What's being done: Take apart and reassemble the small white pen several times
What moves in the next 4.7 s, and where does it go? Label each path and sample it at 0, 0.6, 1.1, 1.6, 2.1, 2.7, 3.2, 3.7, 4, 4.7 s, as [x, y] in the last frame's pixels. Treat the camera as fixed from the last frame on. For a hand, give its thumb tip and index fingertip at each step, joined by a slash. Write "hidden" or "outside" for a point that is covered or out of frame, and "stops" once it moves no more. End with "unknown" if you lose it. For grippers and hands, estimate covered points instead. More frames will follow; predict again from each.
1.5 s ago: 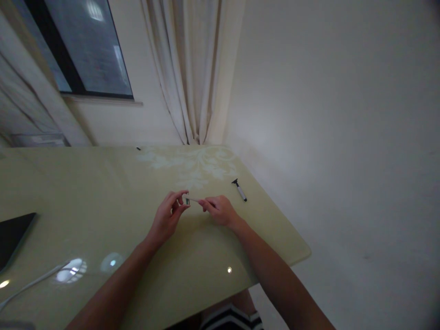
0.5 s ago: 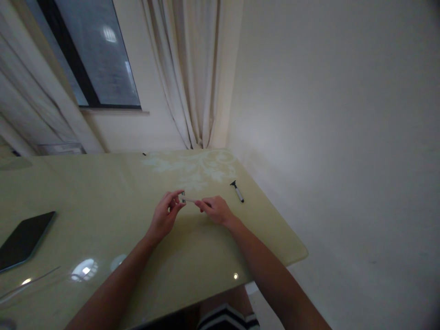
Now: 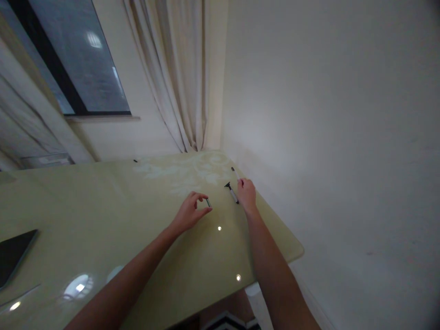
white toothbrush: [238, 179] [240, 190] [243, 192] [243, 192] [243, 192] [241, 189] [186, 203] [185, 203] stops
black and silver razor handle: [233, 194] [233, 194] [228, 193] [228, 192] [172, 200] [170, 208] stops
razor blade cartridge: [208, 203] [220, 196] [218, 195] [157, 208] [159, 207] [157, 206] [155, 208] stops
razor blade cartridge: [227, 184] [227, 184] [225, 185] [224, 185] [170, 195] stops
left hand: [209, 207]/[207, 199] [222, 198]/[218, 191] [219, 198]/[217, 193] [159, 209]/[159, 206] [162, 208]/[161, 204] [161, 209]/[161, 204] [158, 211]/[158, 206] [157, 212]/[157, 206] [164, 210]/[158, 215] [173, 212]/[169, 221]
right hand: [239, 180]/[236, 182] [243, 190]/[242, 191] [224, 187]/[224, 190] [230, 192]/[228, 191] [177, 202]/[175, 200] [242, 188]/[240, 186] [190, 204]/[187, 203] [185, 205]/[184, 198] [186, 207]/[184, 202] [188, 198]/[188, 203]

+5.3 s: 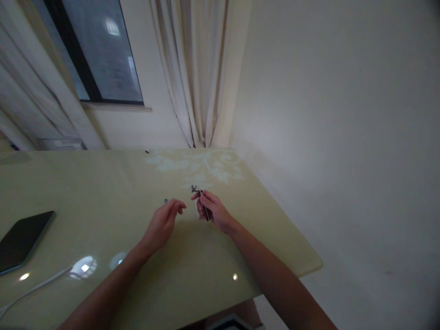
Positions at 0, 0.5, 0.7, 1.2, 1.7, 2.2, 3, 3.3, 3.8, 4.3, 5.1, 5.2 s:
black and silver razor handle: [203, 204] [199, 213] [199, 214] [235, 185] [240, 185] [226, 191] [207, 203] [209, 204] [204, 211] [204, 205] stops
razor blade cartridge: [166, 201] [166, 201] [166, 201] [166, 201] [166, 201] [166, 201] [193, 208] [194, 207] [192, 212] [188, 201] stops
razor blade cartridge: [194, 188] [186, 209] [186, 209] [215, 199] [226, 193] stops
left hand: [183, 205]/[185, 210] [189, 214]/[191, 201] [188, 213]/[191, 201] [216, 205]/[215, 195] [228, 197]/[224, 189] [165, 206]/[161, 195] [194, 213]/[195, 200] [194, 209]/[195, 202] [194, 212]/[194, 218] [188, 207]/[189, 195] stops
right hand: [199, 197]/[193, 199] [193, 207]/[194, 219] [193, 209]/[195, 219] [240, 172]/[230, 186] [247, 172]/[236, 185] [229, 176]/[220, 190] [195, 208]/[193, 209] [195, 210]/[196, 209] [196, 218]/[194, 212] [199, 207]/[195, 206] [198, 207]/[193, 204] [198, 208]/[192, 204]

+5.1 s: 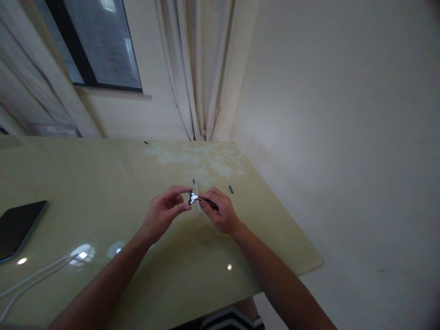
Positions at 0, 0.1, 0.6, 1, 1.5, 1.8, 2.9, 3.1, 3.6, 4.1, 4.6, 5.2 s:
white toothbrush: [198, 194] [198, 194] [198, 194] [198, 194] [198, 194] [198, 194] [253, 178] [252, 178] [249, 179] [212, 190] [210, 195] [208, 194]
black and silver razor handle: [206, 202] [206, 202] [207, 203] [208, 201] [209, 198] [244, 184] [243, 191] stops
razor blade cartridge: [190, 198] [190, 198] [191, 200] [191, 198] [192, 194] [236, 171] [236, 180] stops
razor blade cartridge: [231, 190] [231, 190] [231, 190] [231, 190] [231, 190] [231, 190] [231, 190] [229, 190] [229, 189] [194, 208] [195, 205] [199, 208]
left hand: [191, 205]/[191, 191] [191, 204]/[192, 191] [192, 204]/[192, 192] [192, 205]/[192, 191] [191, 201]/[190, 188] [193, 200]/[190, 210] [229, 188]/[227, 188] [226, 193]/[223, 185] [228, 192]/[225, 188] [192, 211]/[189, 200] [195, 212]/[194, 199] [196, 212]/[198, 202]
right hand: [201, 203]/[195, 200] [200, 203]/[194, 199] [200, 204]/[192, 199] [200, 203]/[193, 198] [202, 197]/[198, 194] [236, 176]/[235, 178] [242, 171]/[235, 183] unknown

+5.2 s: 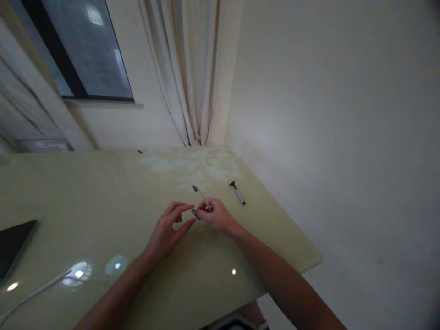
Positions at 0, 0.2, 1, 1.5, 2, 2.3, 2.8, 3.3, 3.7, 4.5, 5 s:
white toothbrush: [205, 200] [205, 200] [198, 204] [199, 203] [198, 204] [196, 207] [197, 207] [198, 206] [200, 201] [200, 203] [199, 209]
razor blade cartridge: [196, 214] [194, 215] [182, 207] stops
left hand: [193, 218]/[195, 209] [194, 220]/[195, 215] [187, 212]/[180, 204] stops
right hand: [196, 213]/[198, 214] [197, 213]/[199, 214] [199, 203]/[195, 211] [199, 203]/[195, 209] [198, 204]/[195, 209] [198, 204]/[195, 208] [199, 204]/[196, 208] [199, 204]/[196, 208] [200, 202]/[197, 206] [200, 204]/[199, 209] [199, 209]/[198, 213]

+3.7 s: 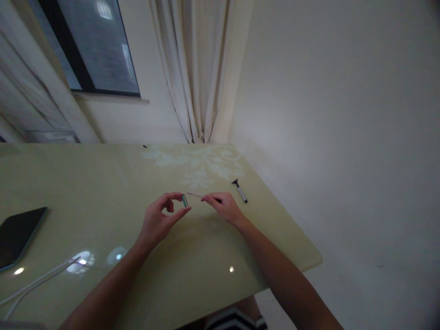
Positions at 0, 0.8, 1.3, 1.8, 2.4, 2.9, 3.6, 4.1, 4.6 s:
white toothbrush: [203, 197] [203, 199] [201, 204] [202, 207] [203, 206] [205, 202] [204, 201] [204, 202] [204, 205]
right hand: [203, 198]/[200, 202] [203, 200]/[201, 205] [202, 204]/[201, 209] [203, 204]/[202, 209] [204, 205]/[204, 209] stops

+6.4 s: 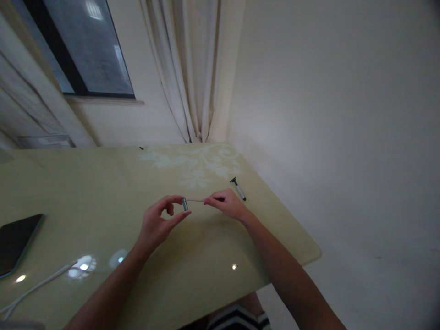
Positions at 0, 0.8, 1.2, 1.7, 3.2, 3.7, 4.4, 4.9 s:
white toothbrush: [204, 201] [203, 202] [205, 201] [205, 199] [205, 205] [206, 203] [247, 178] [247, 185]
razor blade cartridge: [185, 204] [186, 207] [186, 206] [186, 205] [188, 208] [187, 207] [221, 197] [222, 190]
left hand: [187, 210]/[182, 199] [188, 211]/[183, 201] [189, 211]/[183, 201] [189, 211]/[183, 201] [190, 213]/[185, 201] [190, 212]/[184, 201] [224, 202]/[218, 194] [226, 193]/[221, 187]
right hand: [203, 203]/[204, 208] [203, 202]/[205, 209] [202, 202]/[205, 208] [203, 201]/[206, 208] [204, 203]/[206, 209] [204, 205]/[207, 211] [248, 178]/[246, 182] [249, 188]/[247, 187]

